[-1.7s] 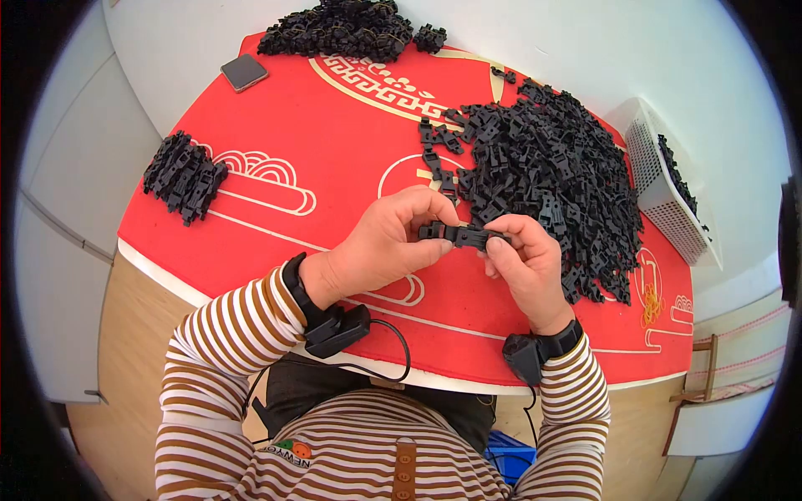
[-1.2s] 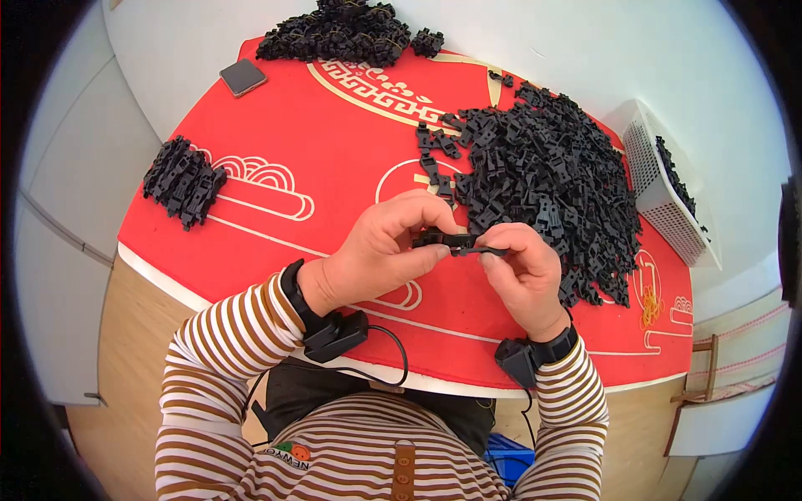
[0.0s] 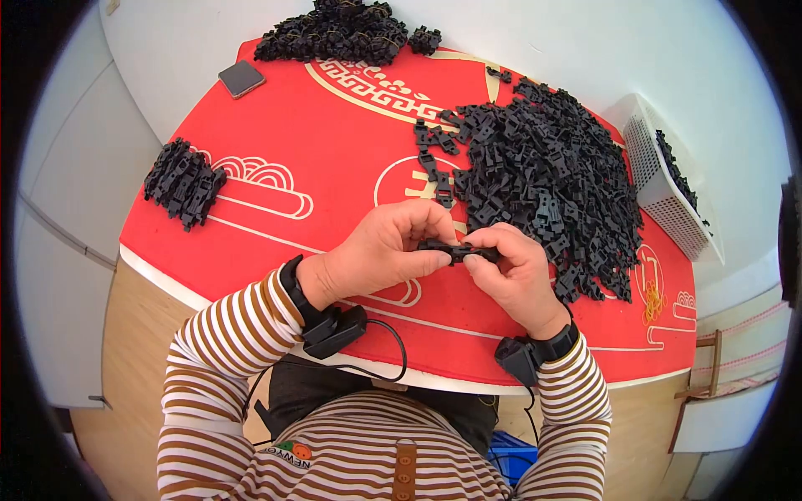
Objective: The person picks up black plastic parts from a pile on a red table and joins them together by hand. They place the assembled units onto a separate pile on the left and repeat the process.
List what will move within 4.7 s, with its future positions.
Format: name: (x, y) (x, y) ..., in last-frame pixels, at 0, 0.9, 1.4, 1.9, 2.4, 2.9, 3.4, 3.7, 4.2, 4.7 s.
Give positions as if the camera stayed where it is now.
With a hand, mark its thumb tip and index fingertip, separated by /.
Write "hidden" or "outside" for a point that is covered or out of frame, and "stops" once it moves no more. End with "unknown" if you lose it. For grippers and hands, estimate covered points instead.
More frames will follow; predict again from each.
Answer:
black plastic buckle part: (436, 248) (427, 244) (438, 235) (446, 242) (449, 235) (447, 216) (422, 225) (194, 184) hidden hidden
black plastic buckle part: (479, 253) (470, 254) (480, 244) (477, 246) (473, 235) (480, 223) (462, 229) (219, 170) hidden hidden
left hand: (446, 263)/(454, 242) (435, 260)/(438, 238) (448, 235)/(452, 235) (446, 232)/(449, 237) (437, 220)/(444, 226) (427, 204)/(441, 200) (398, 223)/(395, 214) (203, 189)/(194, 186) (189, 207)/(176, 199) (328, 189)/(325, 173)
right hand: (470, 260)/(469, 243) (461, 260)/(466, 249) (470, 249)/(472, 234) (472, 247)/(465, 235) (487, 232)/(476, 228) (505, 219)/(492, 213) (488, 233)/(483, 206) (479, 240)/(474, 223) (494, 231)/(485, 224) (549, 198)/(543, 191)

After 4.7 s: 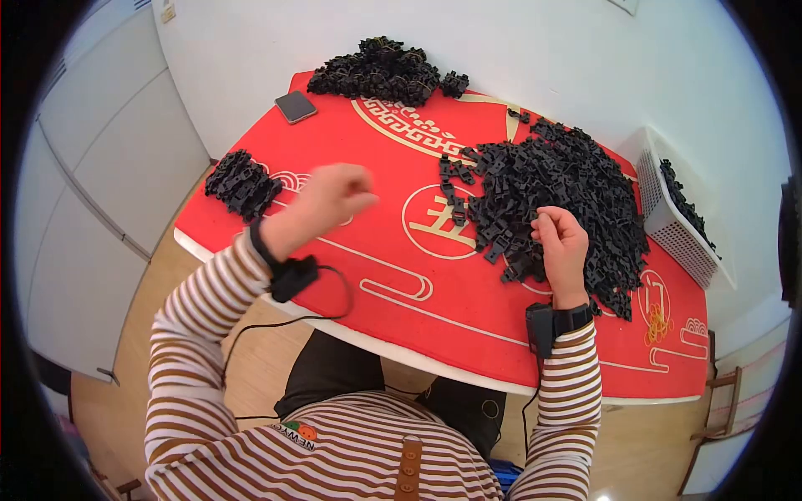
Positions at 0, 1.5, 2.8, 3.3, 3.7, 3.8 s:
black plastic buckle part: hidden (436, 222) (436, 246) stops
black plastic buckle part: hidden (489, 214) (463, 250) (470, 251) (464, 256) (464, 256)
left hand: (366, 200)/(365, 188) (431, 229)/(442, 225) (440, 248)/(452, 252) (440, 247)/(451, 251) (440, 254)/(453, 252) (440, 254)/(453, 249)
right hand: (541, 216)/(536, 211) (491, 216)/(483, 203) (471, 263)/(474, 248) (482, 254)/(480, 243) (474, 262)/(474, 247) (474, 263)/(475, 248)

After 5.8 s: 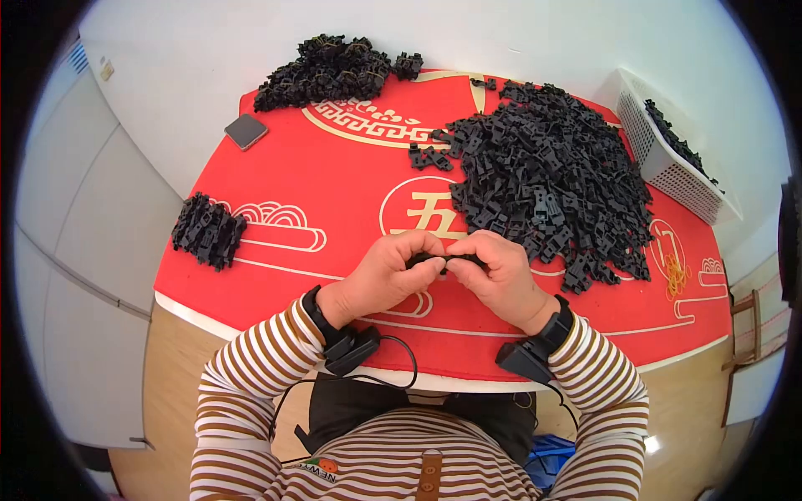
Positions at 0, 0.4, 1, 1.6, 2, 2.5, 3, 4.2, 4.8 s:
black plastic buckle part: (426, 258) (430, 254) (388, 262) hidden hidden hidden hidden hidden hidden
black plastic buckle part: (466, 259) (469, 254) (411, 258) hidden hidden hidden hidden hidden hidden
heap of loose black plastic parts: (551, 178) (551, 178) (551, 178) (551, 178) (551, 178) (551, 178) (556, 170) (541, 168) (534, 187)
left hand: (442, 265)/(443, 263) (440, 261)/(444, 257) (384, 274)/(383, 261) (198, 236)/(192, 238) (217, 245)/(203, 240) (268, 240)/(258, 226) (457, 186)/(446, 153) (447, 208)/(429, 140) (456, 174)/(446, 150)
right hand: (456, 264)/(453, 252) (460, 259)/(453, 246) (453, 266)/(448, 245) (460, 263)/(454, 255) (462, 265)/(455, 257) (516, 231)/(511, 221) (522, 246)/(522, 217) (537, 195)/(550, 143) (518, 79)/(512, 71)

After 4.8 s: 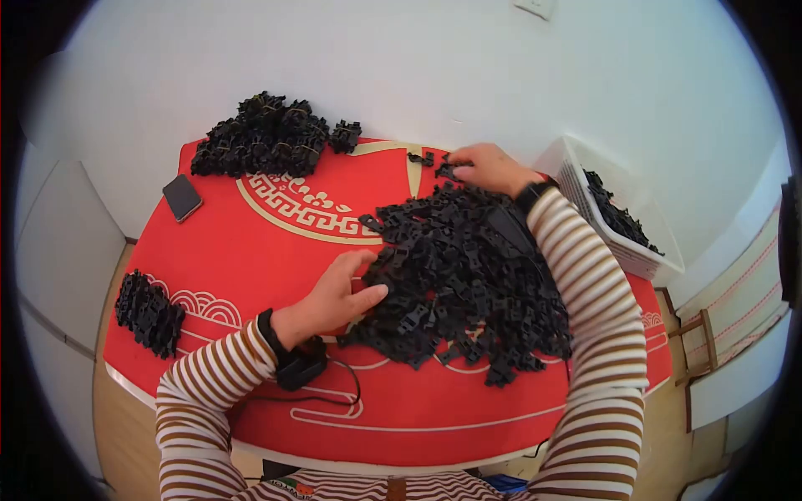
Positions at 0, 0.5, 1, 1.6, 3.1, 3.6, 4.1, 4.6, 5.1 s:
heap of loose black plastic parts: (464, 276) (462, 289) (467, 275) (449, 286) (469, 290) stops
black plastic buckle part: hidden hidden hidden hidden (336, 329) (368, 349) (362, 362) stops
black plastic buckle part: hidden hidden hidden hidden (400, 322) (408, 352) (418, 366) (419, 362) (420, 356)
left hand: (383, 290)/(375, 258) (355, 278)/(353, 261) (356, 275)/(353, 262) (337, 257)/(341, 252) (338, 332)/(341, 322) (361, 357)/(372, 330) (365, 366)/(370, 354) (356, 354)/(360, 344) (366, 363)/(364, 350)
right hand: (455, 173)/(450, 161) (419, 173)/(417, 163) (460, 218)/(452, 207) (392, 254)/(379, 248) (404, 330)/(392, 307) (414, 363)/(401, 340) (417, 368)/(412, 353) (429, 358)/(421, 344) (425, 358)/(412, 335)

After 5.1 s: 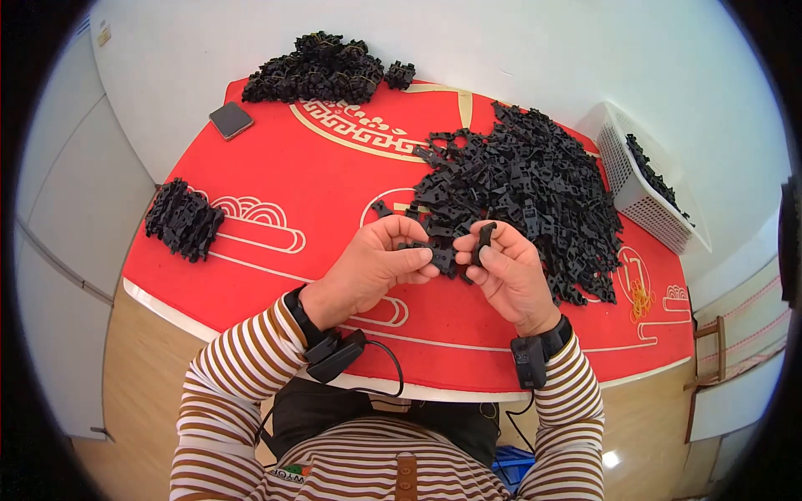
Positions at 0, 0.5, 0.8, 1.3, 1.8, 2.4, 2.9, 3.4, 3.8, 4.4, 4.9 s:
black plastic buckle part: (420, 247) (430, 256) (422, 253) (418, 250) (422, 256) (422, 262) (419, 269) (422, 259) (418, 266) (429, 259) (427, 261)
black plastic buckle part: (482, 243) (471, 238) (470, 257) (456, 262) (461, 262) (462, 271) (461, 275) (463, 265) (458, 271) (467, 265) (463, 249)
left hand: (426, 249)/(424, 236) (424, 249)/(423, 241) (424, 250)/(423, 241) (424, 252)/(425, 240) (430, 261)/(431, 246) (432, 280)/(437, 258) (428, 281)/(431, 258) (430, 271)/(437, 249) (431, 275)/(435, 247) (430, 271)/(431, 253) (418, 271)/(413, 262)
right hand: (488, 244)/(475, 221) (474, 257)/(477, 234) (465, 267)/(461, 242) (462, 271)/(453, 252) (459, 270)/(458, 248) (457, 275)/(458, 265) (452, 279)/(457, 270) (455, 271)/(457, 258) (452, 274)/(450, 263) (459, 270)/(460, 264) (468, 260)/(470, 233)

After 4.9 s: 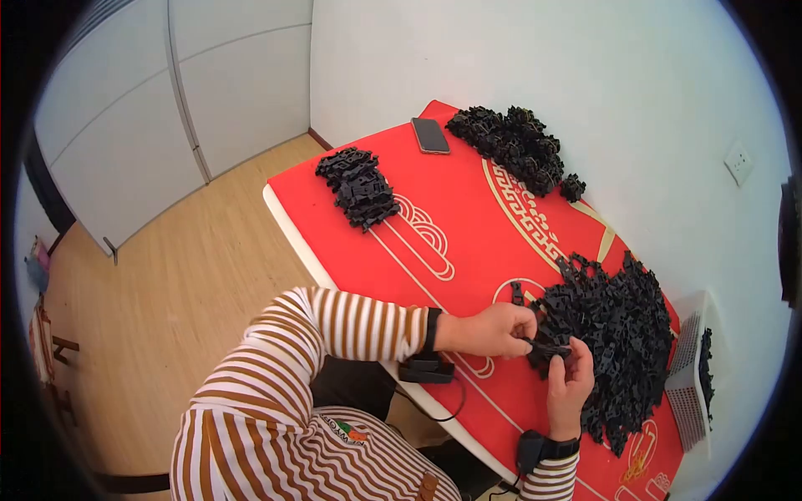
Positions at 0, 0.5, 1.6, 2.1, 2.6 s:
black plastic buckle part: (536, 344) (369, 170) hidden hidden hidden
black plastic buckle part: (559, 351) (387, 167) hidden hidden hidden
black plastic buckle part: (516, 294) (516, 294) (526, 293) (529, 280) (539, 306)
black plastic buckle part: hidden hidden (541, 353) (532, 340) (583, 336)
left hand: (526, 348)/(526, 340) (365, 180)/(358, 174) (514, 307)/(528, 303) (534, 273)/(541, 281) (540, 293)/(555, 296)
right hand: (557, 360)/(570, 342) (560, 359)/(560, 351) (564, 359)/(564, 355) (536, 349)/(538, 344) (581, 343)/(584, 324)

